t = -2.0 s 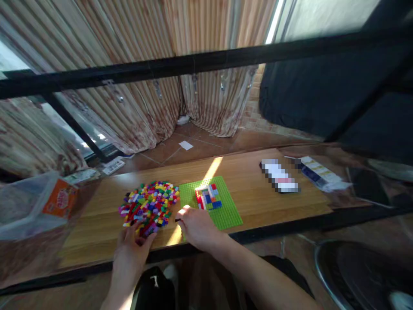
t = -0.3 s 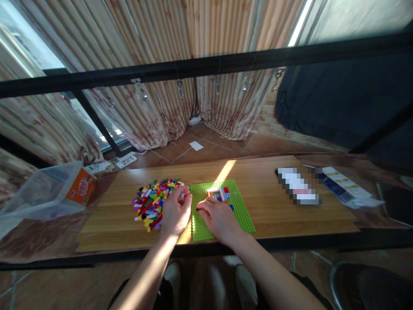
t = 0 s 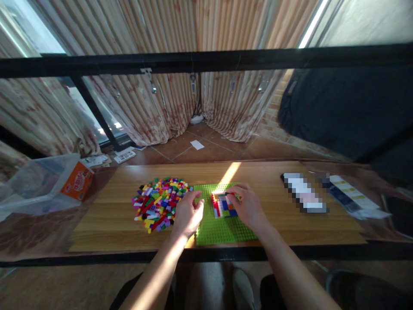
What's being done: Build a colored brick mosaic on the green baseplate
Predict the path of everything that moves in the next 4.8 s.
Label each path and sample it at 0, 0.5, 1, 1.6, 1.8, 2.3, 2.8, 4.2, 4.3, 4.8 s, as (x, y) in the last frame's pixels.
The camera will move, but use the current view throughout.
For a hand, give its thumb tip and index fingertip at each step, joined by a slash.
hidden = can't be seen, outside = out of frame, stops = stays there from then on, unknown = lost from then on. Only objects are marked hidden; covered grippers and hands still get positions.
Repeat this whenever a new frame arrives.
left hand: (201, 201)/(202, 193) (203, 202)/(205, 196) (204, 202)/(206, 197) (203, 202)/(204, 196) (202, 202)/(204, 196) (175, 190)/(176, 185) (166, 188)/(168, 184) (183, 200)/(186, 203) (184, 200)/(186, 202) (186, 197)/(186, 200)
right hand: (229, 194)/(224, 194) (225, 193)/(221, 193) (227, 194)/(222, 194) (225, 194)/(222, 190) (225, 193)/(222, 190) (227, 188)/(224, 185) (176, 226)/(172, 222) (184, 205)/(184, 202) (184, 204)/(184, 200) (186, 200)/(186, 198)

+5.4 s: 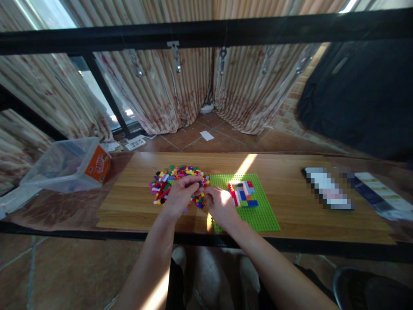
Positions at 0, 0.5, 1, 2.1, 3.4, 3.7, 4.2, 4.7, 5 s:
small black brick: (201, 185) (210, 186) (241, 182) stops
left hand: (202, 185)/(204, 178) (212, 188)/(211, 183) (217, 186)/(217, 184) (215, 184)/(215, 183) (189, 175)/(188, 176) (178, 180)/(182, 178) (195, 178)/(199, 173) (199, 172)/(201, 174) (215, 174)/(216, 174)
right hand: (209, 195)/(201, 194) (209, 185)/(208, 185) (244, 182)/(239, 185) (244, 182)/(244, 183) (249, 174)/(246, 178) (247, 173)/(245, 178) (239, 176)/(236, 180) (242, 176)/(238, 180) (249, 174)/(245, 178)

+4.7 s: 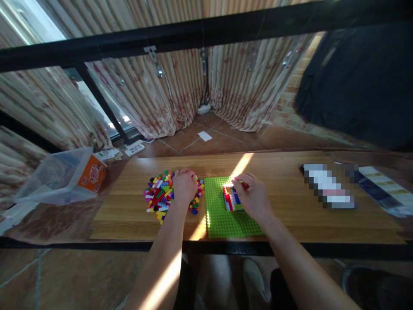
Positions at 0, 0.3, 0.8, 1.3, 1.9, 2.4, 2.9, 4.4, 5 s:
left hand: (193, 176)/(195, 178) (208, 178)/(209, 178) (229, 187)/(233, 189) (231, 186)/(235, 177) (233, 185)/(236, 174) (230, 187)/(232, 174) (230, 187)/(231, 173) (152, 212)/(156, 209) (183, 192)/(179, 188)
right hand: (234, 180)/(232, 184) (242, 177)/(239, 181) (245, 178)/(242, 183) (246, 180)/(242, 184) (245, 181)/(241, 185) (237, 184)/(236, 180) (235, 185)/(231, 182) (233, 182)/(230, 179) (202, 193)/(198, 190)

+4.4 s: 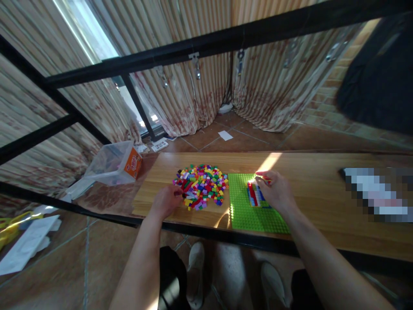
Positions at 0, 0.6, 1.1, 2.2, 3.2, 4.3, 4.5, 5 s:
small pink brick: hidden (228, 178) (222, 179) (220, 180) (217, 182) hidden hidden hidden
thin black brick: hidden hidden hidden (209, 189) hidden hidden hidden (227, 177)
left hand: (180, 198)/(183, 196) (211, 181)/(207, 178) (222, 177)/(219, 179) (214, 180)/(214, 183) (216, 179)/(214, 184) (215, 182)/(219, 175) (223, 181)/(222, 180) (231, 180)/(230, 178)
right hand: (259, 178)/(255, 175) (229, 183)/(225, 181) (223, 181)/(222, 180) (221, 181)/(219, 180) (218, 185)/(215, 183) (217, 185)/(213, 184) (222, 183)/(219, 184) (230, 181)/(223, 179)

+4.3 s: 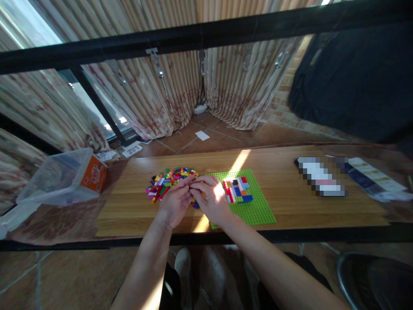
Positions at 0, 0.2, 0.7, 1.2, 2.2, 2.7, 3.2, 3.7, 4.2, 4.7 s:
thin black brick: hidden hidden (201, 180) (245, 167) (246, 174) (242, 172) (242, 171) (242, 171) (239, 172) (237, 173)
left hand: (191, 186)/(194, 178) (198, 184)/(198, 183) (206, 183)/(205, 180) (208, 184)/(208, 182) (179, 176)/(177, 175) (186, 193)/(191, 191) (197, 195)/(199, 195) (189, 190)/(192, 189) (170, 193)/(175, 190) (148, 188)/(151, 187)
right hand: (192, 189)/(189, 189) (197, 187)/(195, 188) (205, 184)/(198, 183) (244, 169)/(240, 168) (249, 176)/(243, 171) (246, 175)/(239, 172) (245, 174)/(239, 171) (245, 174)/(239, 171) (243, 175)/(237, 172) (240, 176)/(235, 174)

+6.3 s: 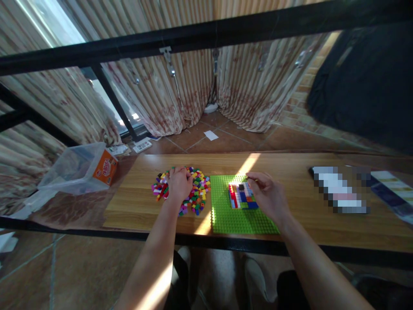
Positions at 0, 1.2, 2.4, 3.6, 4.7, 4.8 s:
thin black brick: (247, 177) (255, 177) (244, 189) (243, 190) hidden hidden
left hand: (189, 177)/(190, 179) (238, 189)/(238, 194) (236, 189)/(240, 187) (239, 193)/(242, 195) (164, 178)/(168, 175) (152, 179)/(156, 175)
right hand: (251, 180)/(245, 177) (259, 179)/(252, 176) (246, 191)/(241, 193) (245, 187)/(247, 187) (247, 185)/(248, 190) (249, 184)/(249, 188)

